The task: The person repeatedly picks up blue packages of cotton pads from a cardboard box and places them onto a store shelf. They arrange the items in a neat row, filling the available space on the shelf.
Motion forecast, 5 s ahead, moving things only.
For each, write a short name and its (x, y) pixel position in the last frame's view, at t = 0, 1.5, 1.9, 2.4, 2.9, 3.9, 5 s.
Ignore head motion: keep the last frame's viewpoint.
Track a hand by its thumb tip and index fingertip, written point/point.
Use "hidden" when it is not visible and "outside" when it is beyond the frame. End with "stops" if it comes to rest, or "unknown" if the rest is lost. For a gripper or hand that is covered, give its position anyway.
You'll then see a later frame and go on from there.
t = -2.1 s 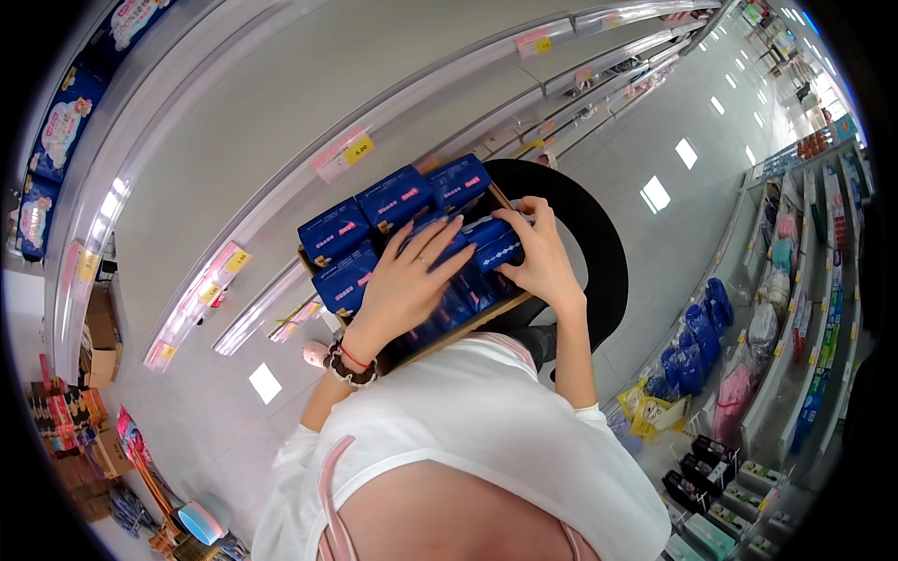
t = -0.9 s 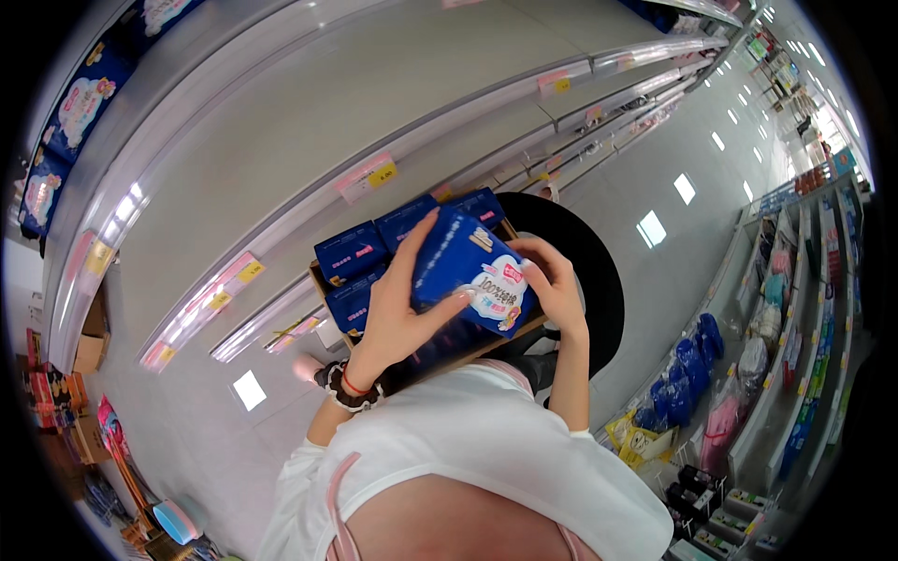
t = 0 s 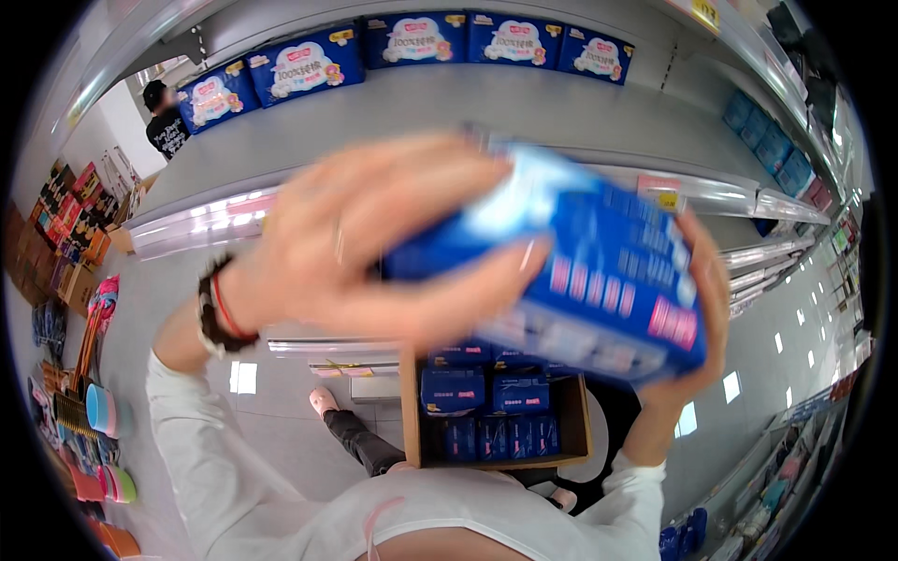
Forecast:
blue cotton pad package: (561, 259) (417, 49) (412, 48) (411, 49) (415, 47) (421, 63) (421, 63)
blue cotton pad package: (521, 393) (521, 393) (521, 393) (521, 393) (521, 393) (512, 393) (553, 394)
left hand: (454, 258)/(522, 217) (386, 35)/(391, 13) (377, 38)/(388, 15) (372, 39)/(410, 6) (395, 33)/(438, 13) (495, 422)/(516, 385) (516, 424)/(503, 339)
right hand: (623, 320)/(681, 255) (562, 114)/(569, 113) (559, 114)/(567, 114) (557, 116)/(565, 118) (586, 108)/(595, 79) (513, 421)/(543, 372) (562, 429)/(571, 391)

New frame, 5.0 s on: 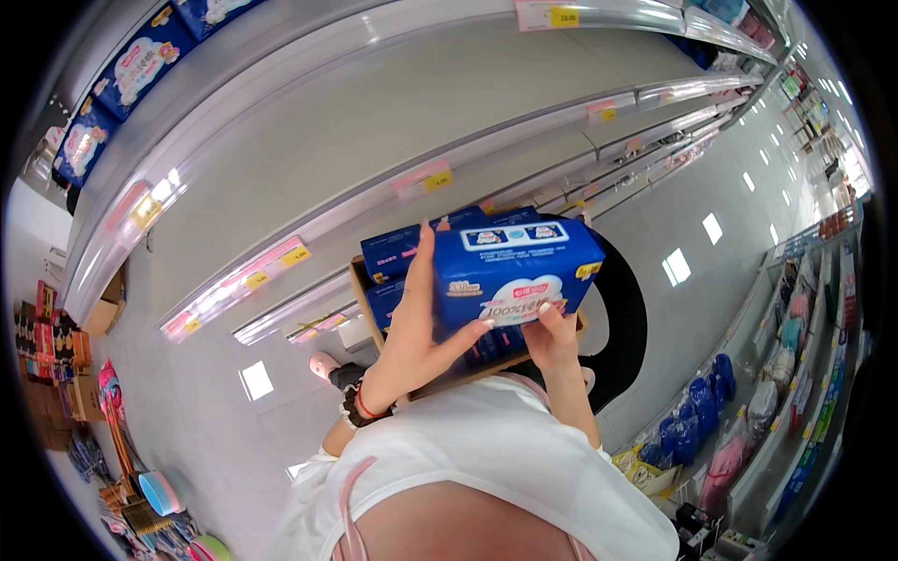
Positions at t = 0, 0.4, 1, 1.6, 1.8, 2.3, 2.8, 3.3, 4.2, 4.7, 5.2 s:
blue cotton pad package: (516, 272) (493, 281) outside outside outside outside outside stops
blue cotton pad package: (389, 302) (389, 302) (389, 302) (389, 302) (389, 302) (389, 302) (389, 302) (389, 302) (389, 302) (412, 309) (410, 285)
left hand: (481, 320)/(426, 226) (452, 339)/(380, 232) outside outside outside outside outside outside (334, 80)/(413, 12) (408, 339)/(395, 289) (394, 310)/(363, 264)
right hand: (540, 309)/(537, 263) (525, 328)/(550, 245) outside outside outside outside outside outside (549, 282)/(552, 268) (471, 345)/(469, 334) (466, 334)/(476, 264)

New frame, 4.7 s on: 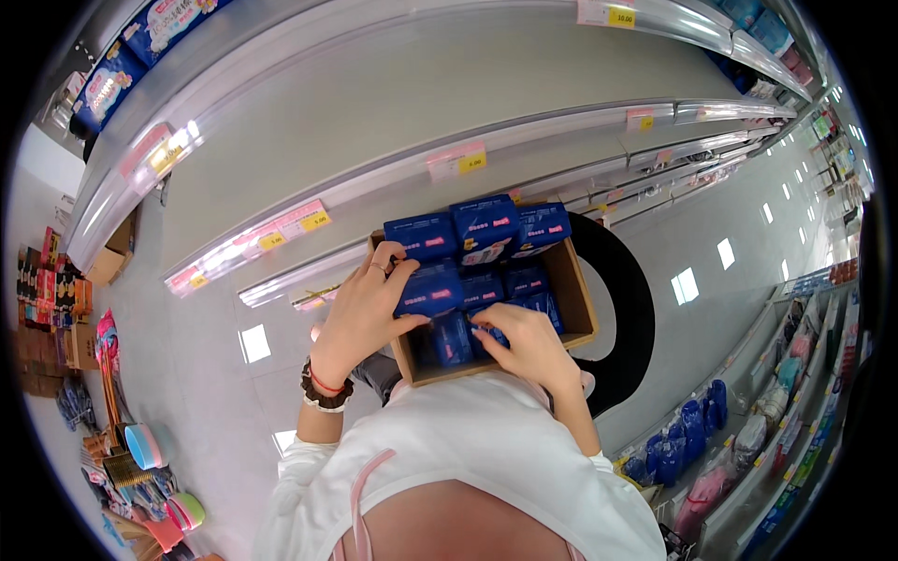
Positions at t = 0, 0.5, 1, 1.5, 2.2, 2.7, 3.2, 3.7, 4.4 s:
blue cotton pad package: (428, 290) (431, 265) (451, 292) (508, 282) (628, 9) outside outside outside outside
left hand: (419, 320)/(413, 268) (412, 289)/(384, 238) (421, 277)/(423, 226) (471, 356)/(445, 240) (477, 4)/outside outside outside outside outside
right hand: (482, 335)/(481, 323) (480, 323)/(501, 252) (488, 365)/(495, 276) (498, 323)/(524, 274) (654, 111)/(754, 48) outside outside outside outside

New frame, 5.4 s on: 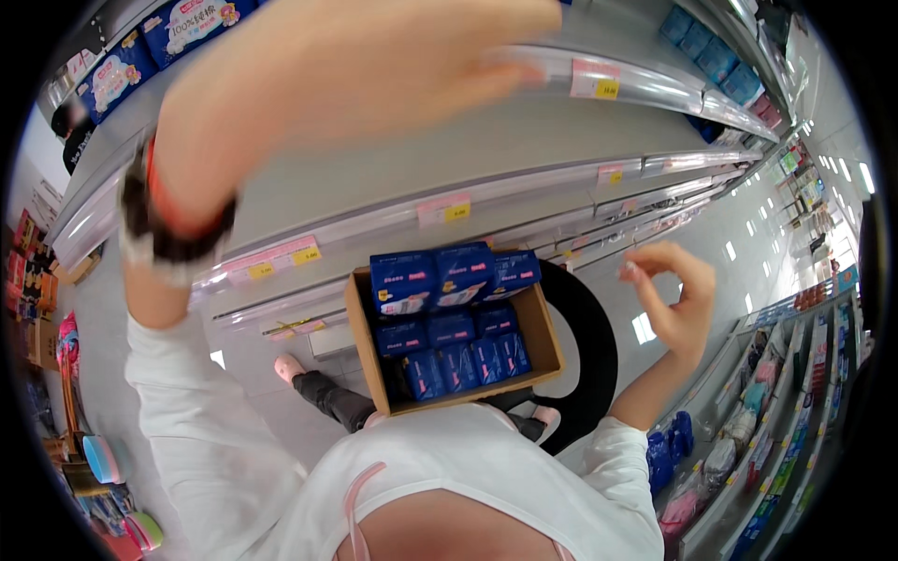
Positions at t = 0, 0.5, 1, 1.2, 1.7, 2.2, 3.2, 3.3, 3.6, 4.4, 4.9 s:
blue cotton pad package: (403, 282) (406, 282) (401, 292) (426, 334) (452, 333) outside (114, 98) (109, 102) (97, 108) stops
left hand: (508, 81)/(537, 30) (383, 318)/(388, 269) (397, 324)/(382, 273) (413, 360)/(399, 302) (411, 411)/(374, 290) (252, 42)/outside (77, 139)/(76, 90) (71, 145)/(72, 95) (65, 148)/(67, 99) unknown
right hand: (637, 265)/(637, 255) (545, 336)/(542, 328) (501, 344)/(502, 320) (467, 378)/(479, 309) (524, 375)/(523, 272) (450, 12)/outside (416, 10)/outside (416, 10)/outside (418, 9)/outside (411, 9)/(427, 14) (485, 162)/(486, 125)

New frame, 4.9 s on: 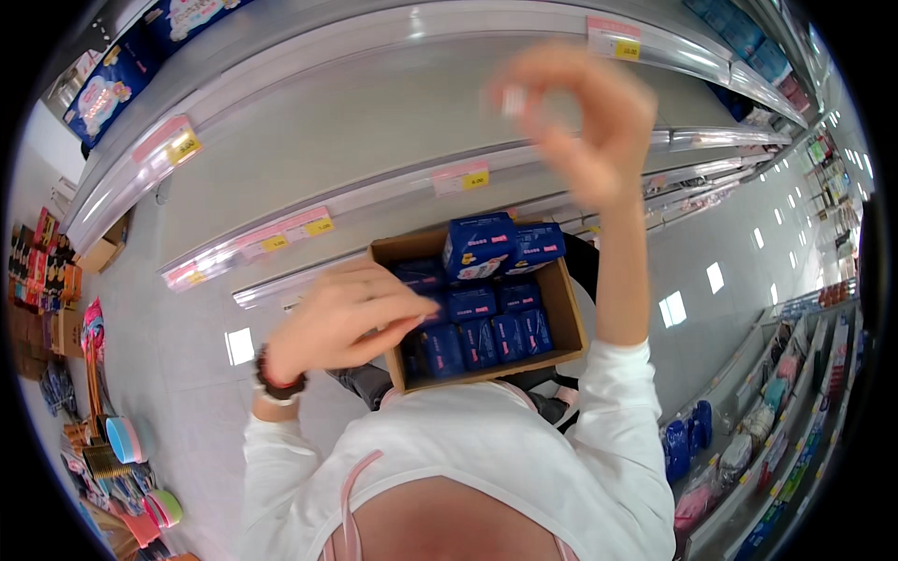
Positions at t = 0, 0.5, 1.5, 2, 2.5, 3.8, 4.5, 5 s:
blue cotton pad package: (480, 245) (477, 246) (420, 250) outside (234, 1) (182, 13) (188, 29) (188, 29)
blue cotton pad package: (536, 245) (536, 245) (536, 245) (536, 245) (536, 245) (536, 245) (531, 250) (517, 253)
left hand: (399, 315)/(426, 299) (437, 304)/(440, 296) (363, 298)/(324, 240) (215, 41)/outside (178, 37)/outside outside (382, 292)/(394, 280) (449, 310)/(448, 276)
right hand: (498, 123)/(497, 84) (486, 267)/(476, 214) (504, 268)/(519, 182) outside (347, 8)/outside (348, 36)/outside (542, 266)/(537, 221) (518, 273)/(521, 227)

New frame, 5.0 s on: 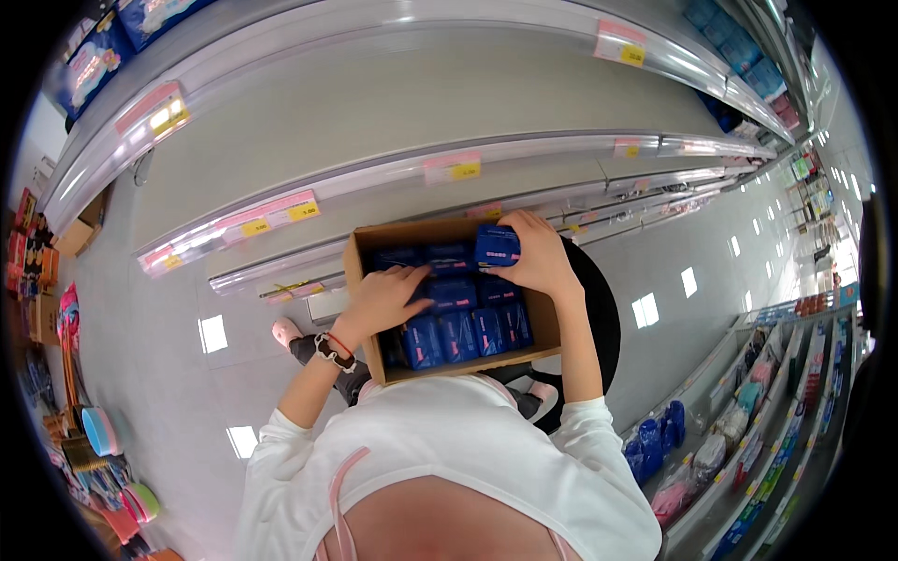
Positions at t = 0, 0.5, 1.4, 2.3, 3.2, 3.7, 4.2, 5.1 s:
blue cotton pad package: (498, 245) (462, 248) outside outside outside stops
left hand: (429, 302)/(428, 267) (431, 305)/(398, 229) outside outside outside outside outside outside
right hand: (500, 266)/(504, 219) (499, 245)/(510, 183) outside outside outside outside outside outside

